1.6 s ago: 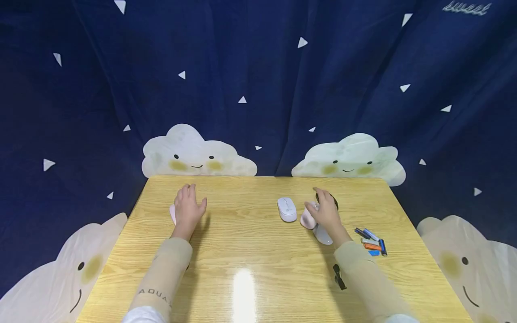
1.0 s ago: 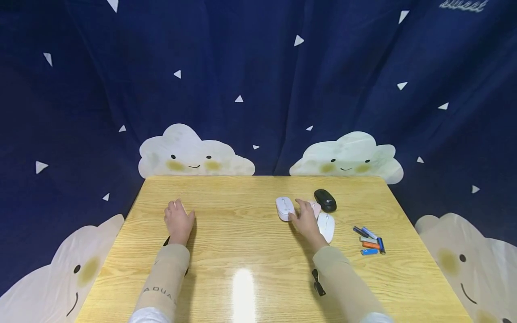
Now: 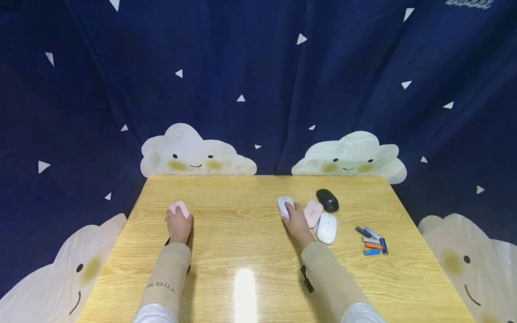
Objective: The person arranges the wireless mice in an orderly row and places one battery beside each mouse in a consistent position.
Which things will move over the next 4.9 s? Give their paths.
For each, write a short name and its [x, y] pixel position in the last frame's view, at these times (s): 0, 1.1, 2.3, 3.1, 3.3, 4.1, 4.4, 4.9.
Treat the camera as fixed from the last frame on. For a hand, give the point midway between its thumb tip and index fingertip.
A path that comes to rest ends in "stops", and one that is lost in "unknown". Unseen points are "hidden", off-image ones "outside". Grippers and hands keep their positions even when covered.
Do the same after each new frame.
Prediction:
pink wireless mouse: [179, 213] [203, 207] [223, 216] stops
small white wireless mouse: [287, 208] [287, 208] [287, 208] [277, 205] [269, 207] [263, 216] stops
left hand: [187, 211] [210, 209] [229, 217] stops
right hand: [286, 210] [286, 209] [286, 210] [276, 207] [268, 209] [261, 217] [261, 218] [265, 209]

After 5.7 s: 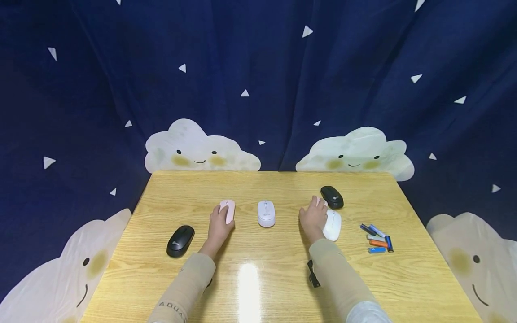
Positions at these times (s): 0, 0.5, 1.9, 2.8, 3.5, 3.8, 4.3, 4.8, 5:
pink wireless mouse: [318, 207] [316, 208] [302, 207] stops
left hand: [232, 214] [232, 213] [232, 213] [233, 214] [219, 212] [195, 226] [188, 235] [190, 235] [195, 236]
right hand: [311, 202] [315, 206] [301, 207] stops

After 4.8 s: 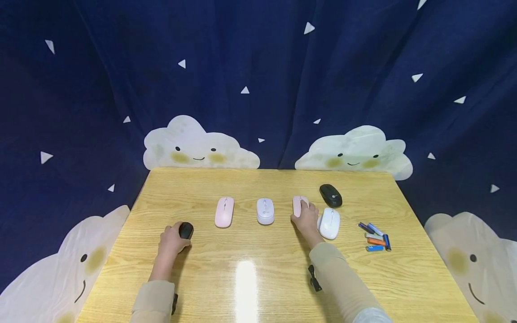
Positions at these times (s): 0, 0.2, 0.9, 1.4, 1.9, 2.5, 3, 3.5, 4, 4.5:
black wireless mouse: [182, 236] [188, 236] [215, 245] [221, 246] stops
left hand: [188, 232] [194, 233] [219, 242] [226, 243] stops
right hand: [299, 207] [299, 207] [300, 208] [299, 207] [299, 208] [299, 207] [317, 198] [333, 213] stops

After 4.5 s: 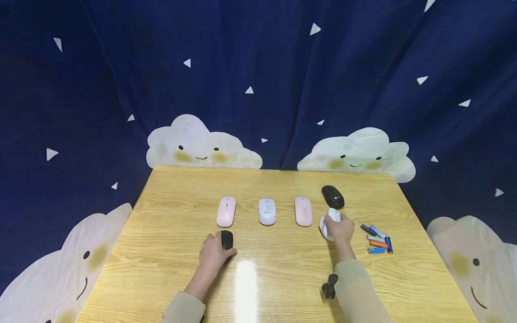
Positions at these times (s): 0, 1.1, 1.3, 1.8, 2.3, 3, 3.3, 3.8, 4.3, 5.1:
large white wireless mouse: [330, 223] [284, 235] [276, 238] [267, 243] stops
right hand: [336, 216] [286, 226] [278, 230] [268, 235] [267, 235] [278, 219] [300, 206] [327, 198] stops

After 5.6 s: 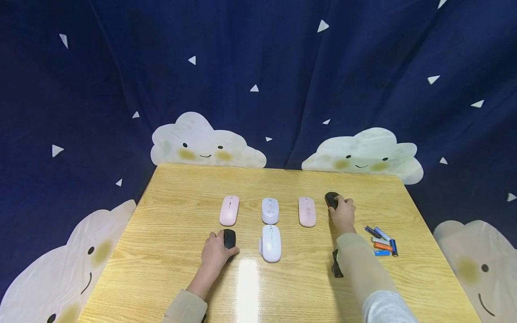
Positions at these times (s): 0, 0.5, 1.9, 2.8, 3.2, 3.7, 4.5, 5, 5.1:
black wireless mouse: [334, 203] [334, 207] [312, 238] [311, 247] stops
right hand: [335, 202] [336, 208] [314, 240] [312, 248] [312, 247] [347, 233] [379, 253] stops

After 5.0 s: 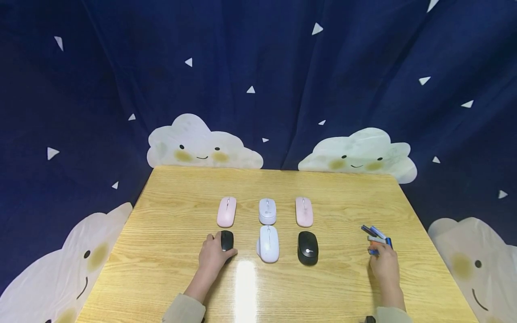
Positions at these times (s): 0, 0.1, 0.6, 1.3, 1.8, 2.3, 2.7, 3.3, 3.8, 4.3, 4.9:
light blue battery: [374, 252] [373, 252] [370, 253] [353, 235] [302, 218] [267, 211] [250, 213] [241, 217] stops
right hand: [374, 253] [373, 252] [368, 252] [352, 232] [304, 209] [270, 203] [252, 204] [243, 209] stops

